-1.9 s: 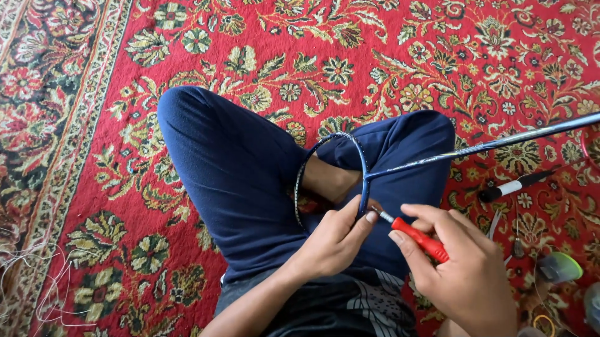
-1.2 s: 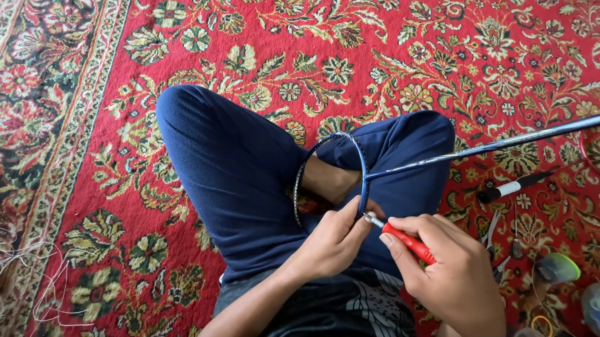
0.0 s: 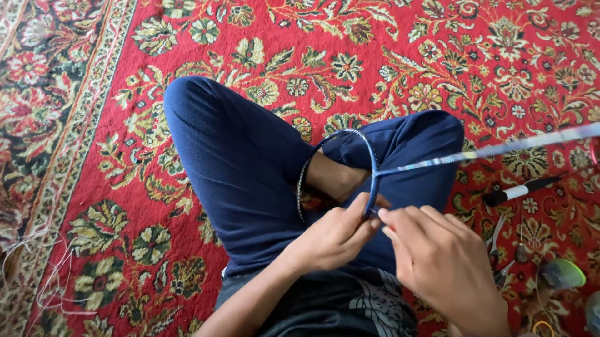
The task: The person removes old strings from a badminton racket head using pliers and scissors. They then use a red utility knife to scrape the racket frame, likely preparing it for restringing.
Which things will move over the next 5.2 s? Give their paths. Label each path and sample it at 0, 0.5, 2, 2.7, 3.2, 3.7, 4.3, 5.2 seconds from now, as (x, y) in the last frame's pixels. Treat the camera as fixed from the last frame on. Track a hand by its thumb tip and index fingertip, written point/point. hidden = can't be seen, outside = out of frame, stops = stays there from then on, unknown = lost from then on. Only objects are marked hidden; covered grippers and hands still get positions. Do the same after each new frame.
blue badminton racket: (377, 174) (373, 166) (377, 175) (367, 148) (379, 156) (379, 159) (377, 155) (373, 151)
red-handled tool with metal tip: (394, 229) (413, 236) (383, 232) (411, 230) (396, 232) (399, 229) (401, 226) (406, 234)
left hand: (374, 224)/(383, 210) (372, 216)/(379, 214) (371, 230)/(372, 215) (370, 203)/(371, 197) (376, 215)/(382, 202) (375, 220)/(381, 207) (377, 216)/(381, 206) (372, 214)/(379, 208)
right hand: (393, 232)/(386, 215) (399, 239)/(403, 221) (390, 236)/(386, 241) (392, 231)/(400, 214) (387, 238)/(389, 211) (386, 229)/(383, 212) (396, 229)/(390, 205) (392, 237)/(395, 219)

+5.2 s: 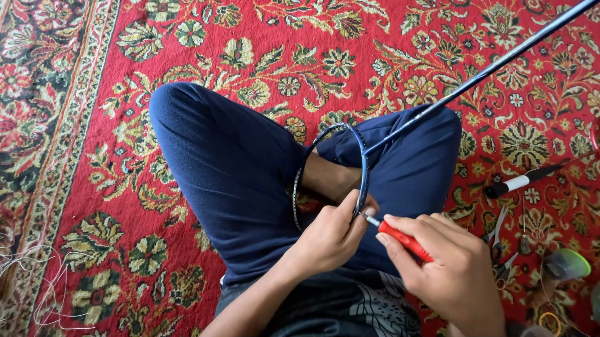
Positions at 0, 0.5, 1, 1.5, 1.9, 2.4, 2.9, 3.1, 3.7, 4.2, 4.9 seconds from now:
blue badminton racket: (365, 153) (362, 151) (365, 155) (362, 139) (364, 125) (366, 120) (373, 122) (374, 126) (368, 119) (349, 130) (355, 133)
red-handled tool with metal tip: (400, 238) (370, 221) (382, 210) (390, 202) (396, 197) (409, 186) (412, 183) (410, 186) (403, 194) (400, 231) (391, 224)
left hand: (366, 217)/(373, 211) (367, 222)/(371, 209) (364, 224)/(370, 213) (348, 209)/(364, 205) (347, 184)/(348, 207) (353, 184)/(351, 201) (359, 185)/(356, 202) (361, 189)/(357, 205) (357, 188)/(355, 200) (354, 191)/(354, 197) (357, 201)/(362, 199)
right hand: (386, 241)/(389, 223) (371, 232)/(370, 209) (386, 236)/(367, 210) (384, 208)/(368, 192) (383, 201)/(385, 179) (393, 195)/(402, 167) (402, 192)/(407, 163) (397, 193)/(408, 168) (393, 206)/(402, 179) (382, 231)/(390, 214) (373, 222)/(380, 204)

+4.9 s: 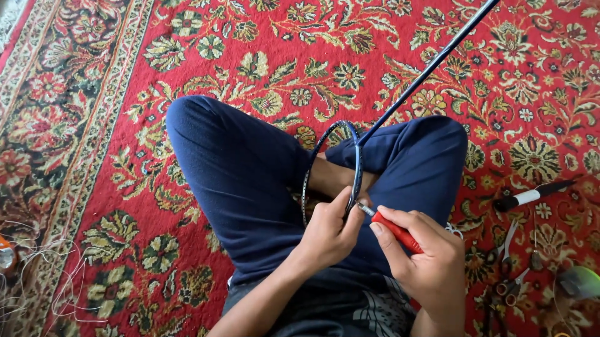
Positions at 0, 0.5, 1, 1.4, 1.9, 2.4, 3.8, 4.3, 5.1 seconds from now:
blue badminton racket: (359, 143) (357, 144) (358, 149) (358, 153) (358, 157) (348, 149) (352, 142) (353, 141) (360, 145)
red-handled tool with metal tip: (394, 230) (391, 236) (372, 231) (376, 236) (386, 237) (396, 238) (396, 230) (396, 235) (381, 230)
left hand: (362, 208)/(367, 207) (361, 208)/(368, 201) (365, 229)/(370, 206) (363, 237)/(369, 213) (364, 231)/(371, 213) (357, 216)/(368, 210) (361, 214)/(367, 203) (361, 215)/(368, 203) (366, 221)/(370, 212)
right hand: (377, 228)/(383, 210) (374, 234)/(379, 217) (369, 235)/(367, 217) (368, 235)/(366, 220) (377, 233)/(367, 221) (380, 239)/(384, 221) (386, 236)/(393, 207) (381, 234)/(386, 219) (380, 234)/(375, 218)

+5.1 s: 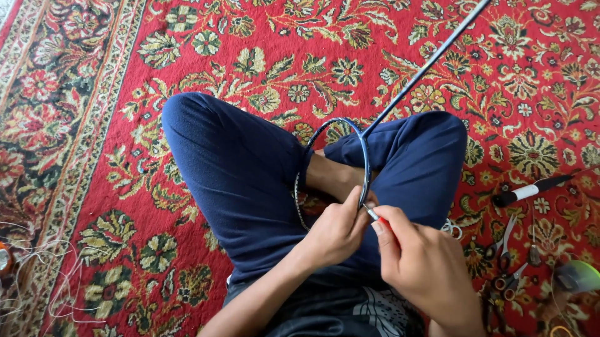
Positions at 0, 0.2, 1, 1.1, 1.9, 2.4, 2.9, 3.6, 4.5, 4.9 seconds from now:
blue badminton racket: (363, 136) (366, 140) (356, 130) (351, 125) (349, 124) (349, 125) (352, 124) (342, 121) (348, 123) (361, 128)
red-handled tool with metal tip: (383, 224) (381, 221) (396, 222) (403, 227) (387, 226) (372, 217) (375, 215) (402, 216) (380, 221) (378, 215)
left hand: (369, 214)/(373, 204) (369, 219)/(374, 206) (366, 206)/(373, 199) (362, 202)/(371, 198) (355, 204)/(367, 199) (365, 211)/(369, 198) (365, 215)/(369, 198) (356, 200)/(364, 198) (360, 207)/(366, 198) (369, 219)/(369, 202)
right hand: (382, 227)/(378, 212) (383, 224)/(382, 211) (387, 227)/(394, 200) (392, 232)/(403, 210) (372, 225)/(376, 210) (371, 217)/(370, 204) (374, 215)/(369, 199) (389, 220)/(395, 201) (370, 222)/(368, 197) (379, 218)/(373, 202)

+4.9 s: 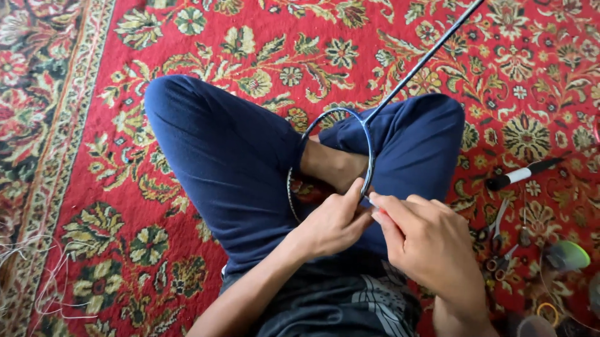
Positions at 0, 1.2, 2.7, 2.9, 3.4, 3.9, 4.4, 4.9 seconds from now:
blue badminton racket: (365, 123) (351, 110) (353, 118) (354, 119) (351, 118) (345, 113) (346, 109) (352, 108)
red-handled tool with metal tip: (381, 211) (412, 220) hidden hidden (367, 200) (406, 218) (392, 218) (381, 216)
left hand: (371, 215)/(370, 198) (363, 191)/(372, 186) (368, 211)/(374, 193) (371, 210)/(375, 196) (360, 207)/(373, 197) (356, 201)/(366, 197) (357, 201)/(368, 195) (369, 219)/(374, 189)
right hand: (382, 214)/(375, 198) (395, 221)/(399, 203) (376, 215)/(372, 202) (379, 217)/(371, 200) (374, 216)/(369, 199) (394, 223)/(399, 203) (378, 218)/(380, 207) (372, 214)/(375, 207)

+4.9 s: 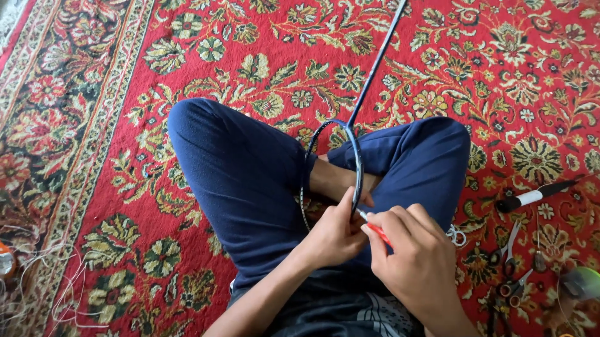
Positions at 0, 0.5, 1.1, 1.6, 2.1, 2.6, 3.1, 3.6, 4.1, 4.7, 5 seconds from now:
red-handled tool with metal tip: (378, 230) (381, 231) (392, 224) (389, 228) (372, 216) (378, 220) (390, 224) (390, 226) (379, 228) stops
left hand: (368, 233)/(372, 204) (369, 231)/(370, 204) (357, 206)/(364, 203) (360, 209)/(369, 207) (369, 220)/(374, 207) (372, 226)/(375, 207) (360, 206)/(371, 202) (359, 208)/(369, 206) (362, 224)/(368, 209) (363, 225)/(369, 210) (362, 216)/(369, 207)
right hand: (370, 228)/(371, 221) (368, 223)/(381, 225) (380, 224)/(385, 199) (374, 229)/(380, 213) (375, 220)/(375, 211) (379, 220)/(375, 211) (379, 228)/(391, 208) (375, 225)/(378, 211) (370, 226)/(371, 219) (368, 221)/(382, 227) (371, 224)/(383, 224)

